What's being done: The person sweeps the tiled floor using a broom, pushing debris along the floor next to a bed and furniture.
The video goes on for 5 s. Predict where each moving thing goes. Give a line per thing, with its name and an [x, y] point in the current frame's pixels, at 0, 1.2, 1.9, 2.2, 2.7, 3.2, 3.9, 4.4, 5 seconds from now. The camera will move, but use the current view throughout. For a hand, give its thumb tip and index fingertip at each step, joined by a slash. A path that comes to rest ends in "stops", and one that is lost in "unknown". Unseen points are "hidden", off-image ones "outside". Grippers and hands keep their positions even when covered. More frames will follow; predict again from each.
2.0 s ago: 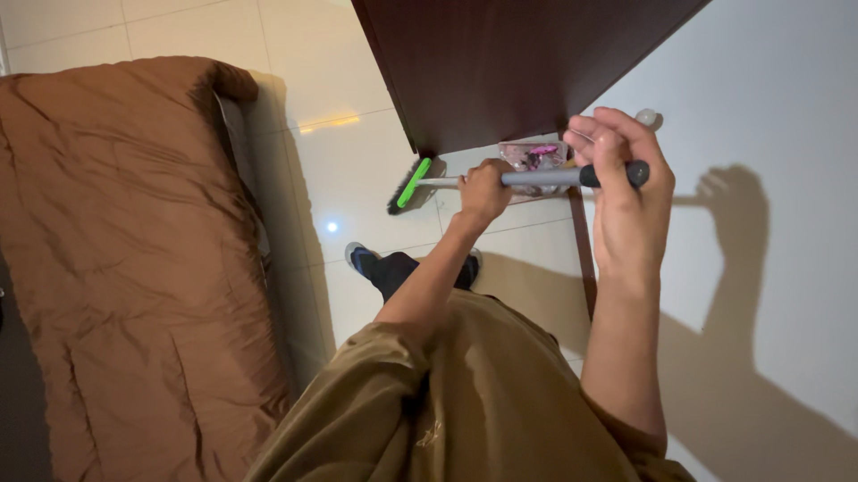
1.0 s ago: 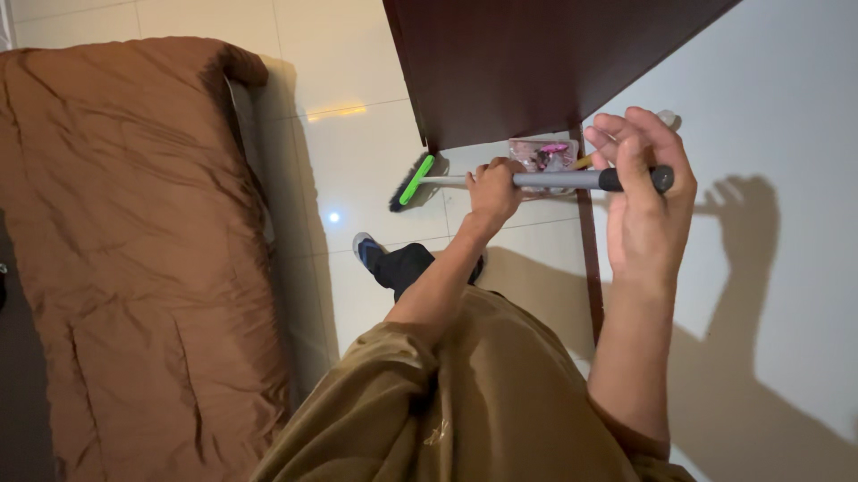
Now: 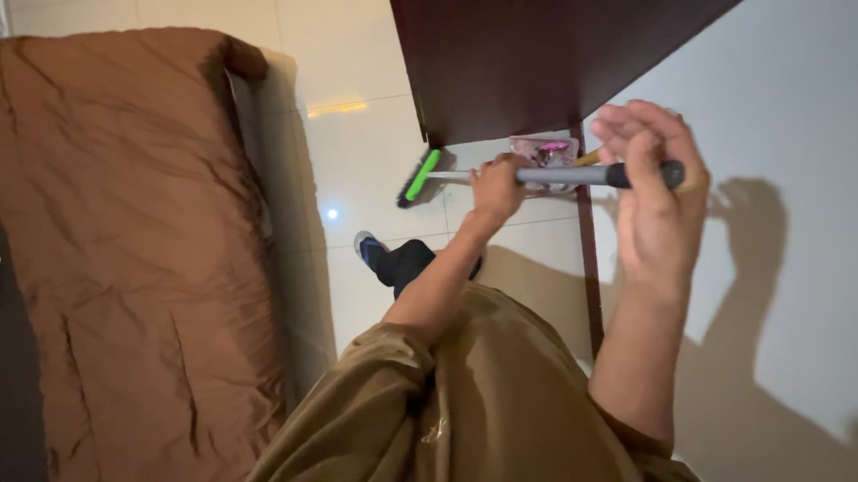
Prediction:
green broom with gray handle: [534, 175] [374, 179] [263, 218] [263, 217] [233, 226] [258, 230] [224, 222] [260, 223] [263, 209]
left hand: [528, 187]/[530, 166] [398, 185]/[401, 165] [313, 210]/[310, 188] [340, 201]/[337, 186] [283, 216]/[285, 195] [321, 217]/[319, 197] [282, 213]/[281, 190] [322, 217]/[317, 191] [326, 206]/[325, 176]
right hand: [639, 131]/[635, 105] [362, 130]/[374, 75] [157, 214]/[156, 153] [119, 239]/[94, 183] [130, 209]/[146, 159] [119, 226]/[130, 170] [116, 209]/[120, 164] [134, 214]/[137, 161] [151, 192]/[149, 146]

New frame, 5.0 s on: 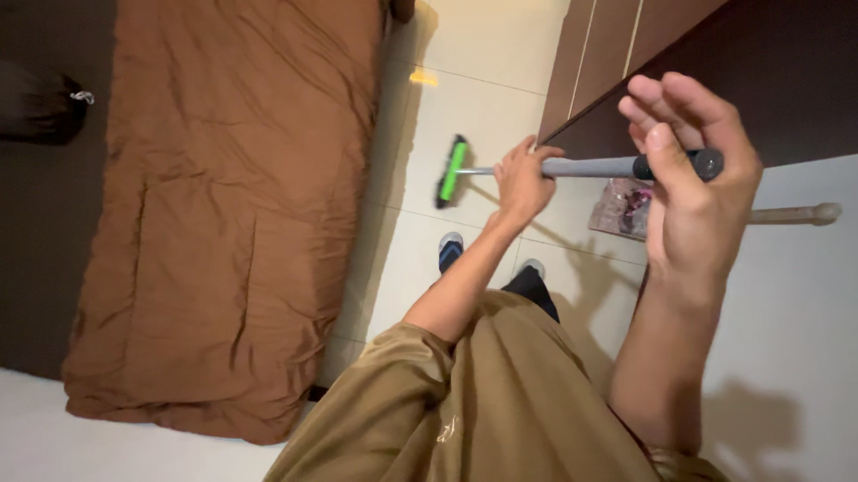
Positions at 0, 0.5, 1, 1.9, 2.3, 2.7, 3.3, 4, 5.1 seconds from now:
green broom with gray handle: [559, 167] [602, 180] [819, 211] outside outside [829, 233] outside [702, 295] [749, 355]
left hand: [545, 181]/[561, 153] [564, 188]/[572, 165] [750, 216]/[775, 197] [780, 239]/[801, 220] [806, 239]/[839, 222] [738, 228]/[762, 213] [832, 265]/outside [642, 275]/[665, 254] [688, 326]/[697, 308]
right hand: [655, 128]/[673, 83] [730, 161]/[738, 123] outside outside outside outside outside outside outside

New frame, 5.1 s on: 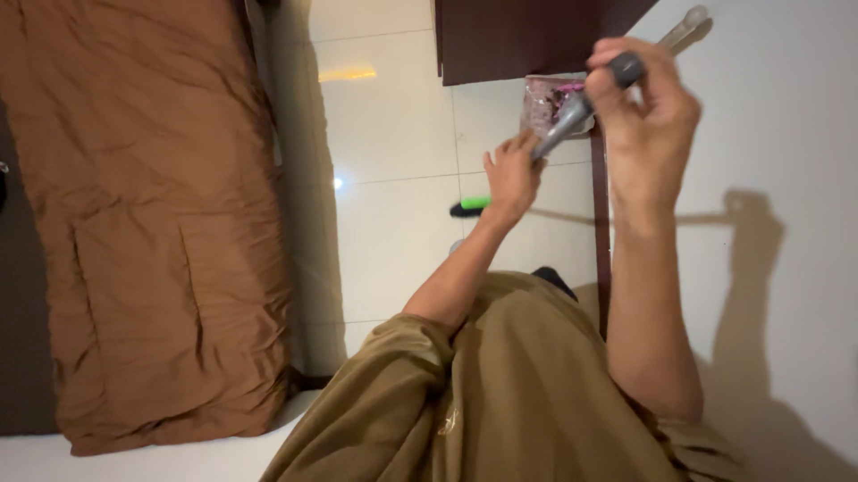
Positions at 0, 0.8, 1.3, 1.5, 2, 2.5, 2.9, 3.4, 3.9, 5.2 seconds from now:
green broom with gray handle: [546, 145] [719, 193] [727, 225] [745, 222] [713, 201] [729, 189] [672, 177] [626, 170] [538, 146] [512, 102]
left hand: [541, 163]/[542, 141] [670, 200]/[690, 186] [678, 227]/[687, 209] [690, 219]/[699, 200] [685, 179]/[669, 166] [701, 174]/[689, 157] [639, 180]/[644, 165] [612, 174]/[623, 144] [542, 151]/[539, 140] [513, 125]/[515, 112]
right hand: [590, 67]/[599, 57] outside [854, 228]/outside outside [785, 215]/[806, 192] [805, 187]/[836, 157] [780, 177]/[795, 145] [666, 126]/[710, 80] [614, 112]/[636, 74] outside

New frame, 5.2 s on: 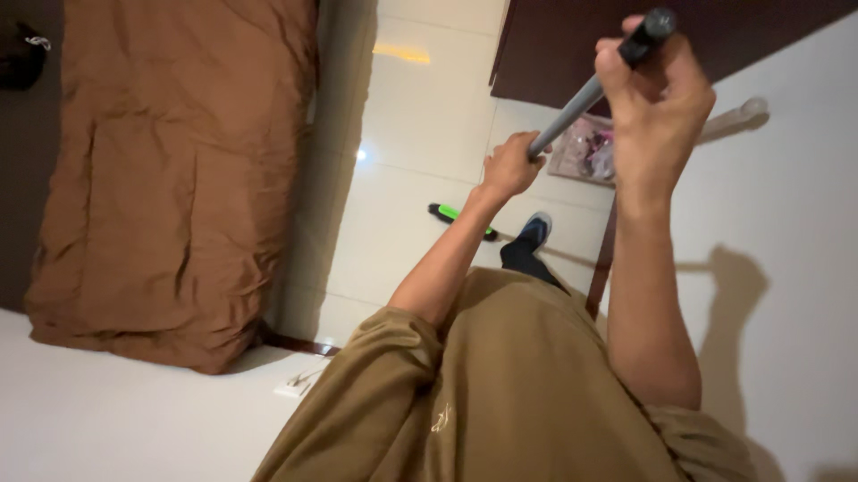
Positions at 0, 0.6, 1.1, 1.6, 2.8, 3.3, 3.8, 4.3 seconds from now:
green broom with gray handle: [544, 141] [611, 57] [655, 73] [767, 44] [630, 23] [397, 73] [367, 32] [295, 74]
left hand: [541, 161]/[547, 149] [578, 89]/[593, 66] [608, 100]/[618, 81] [693, 84]/[719, 65] [583, 70]/[609, 38] [402, 107]/[401, 81] [412, 69]/[409, 42] [330, 103]/[327, 81]
right hand: [603, 43]/[628, 25] outside [788, 3]/outside outside outside [416, 5]/outside outside [254, 0]/outside

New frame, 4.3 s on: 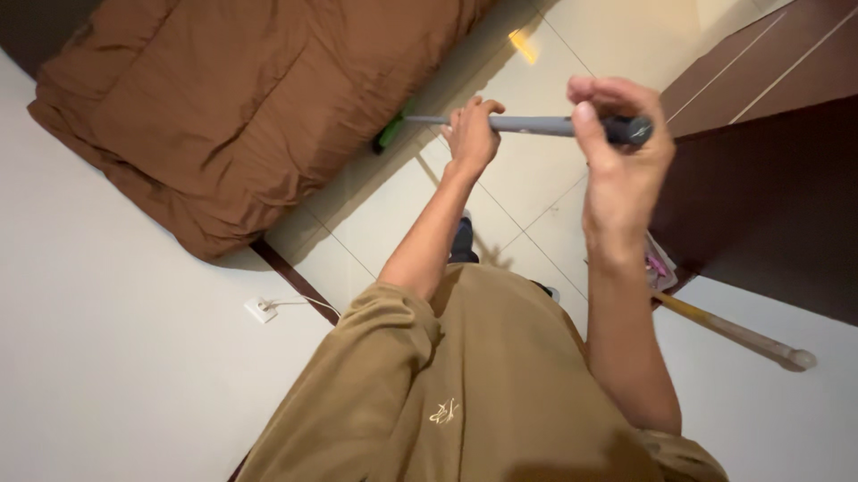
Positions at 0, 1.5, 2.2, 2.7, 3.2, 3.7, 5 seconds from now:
green broom with gray handle: [507, 123] [609, 70] outside outside outside outside outside
left hand: [490, 132]/[503, 113] [583, 100]/[597, 79] [609, 20]/outside [724, 7]/outside outside outside outside
right hand: [576, 110]/[598, 83] [686, 2]/outside outside outside outside outside outside

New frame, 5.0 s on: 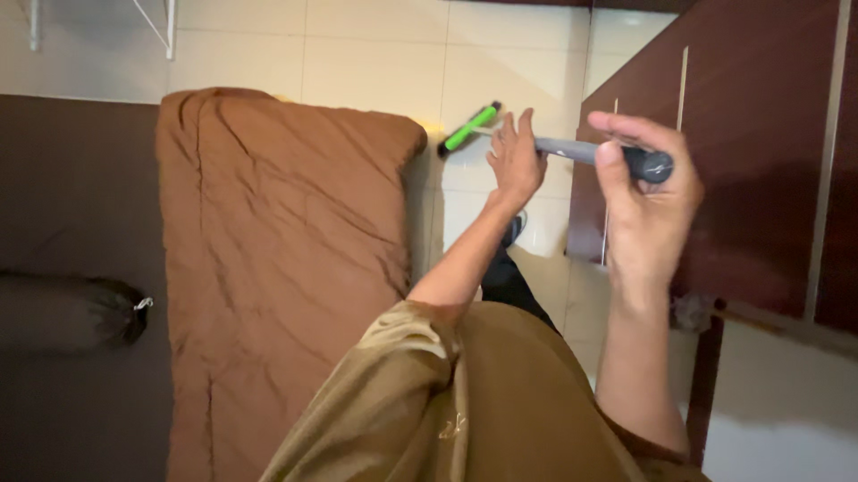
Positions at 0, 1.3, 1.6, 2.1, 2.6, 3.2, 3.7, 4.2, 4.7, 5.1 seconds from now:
green broom with gray handle: [550, 146] outside outside outside outside outside outside outside outside outside
left hand: [543, 154]/[527, 109] [576, 18]/outside outside outside outside outside outside outside outside outside
right hand: [602, 141]/[617, 124] outside outside outside outside outside outside outside outside outside

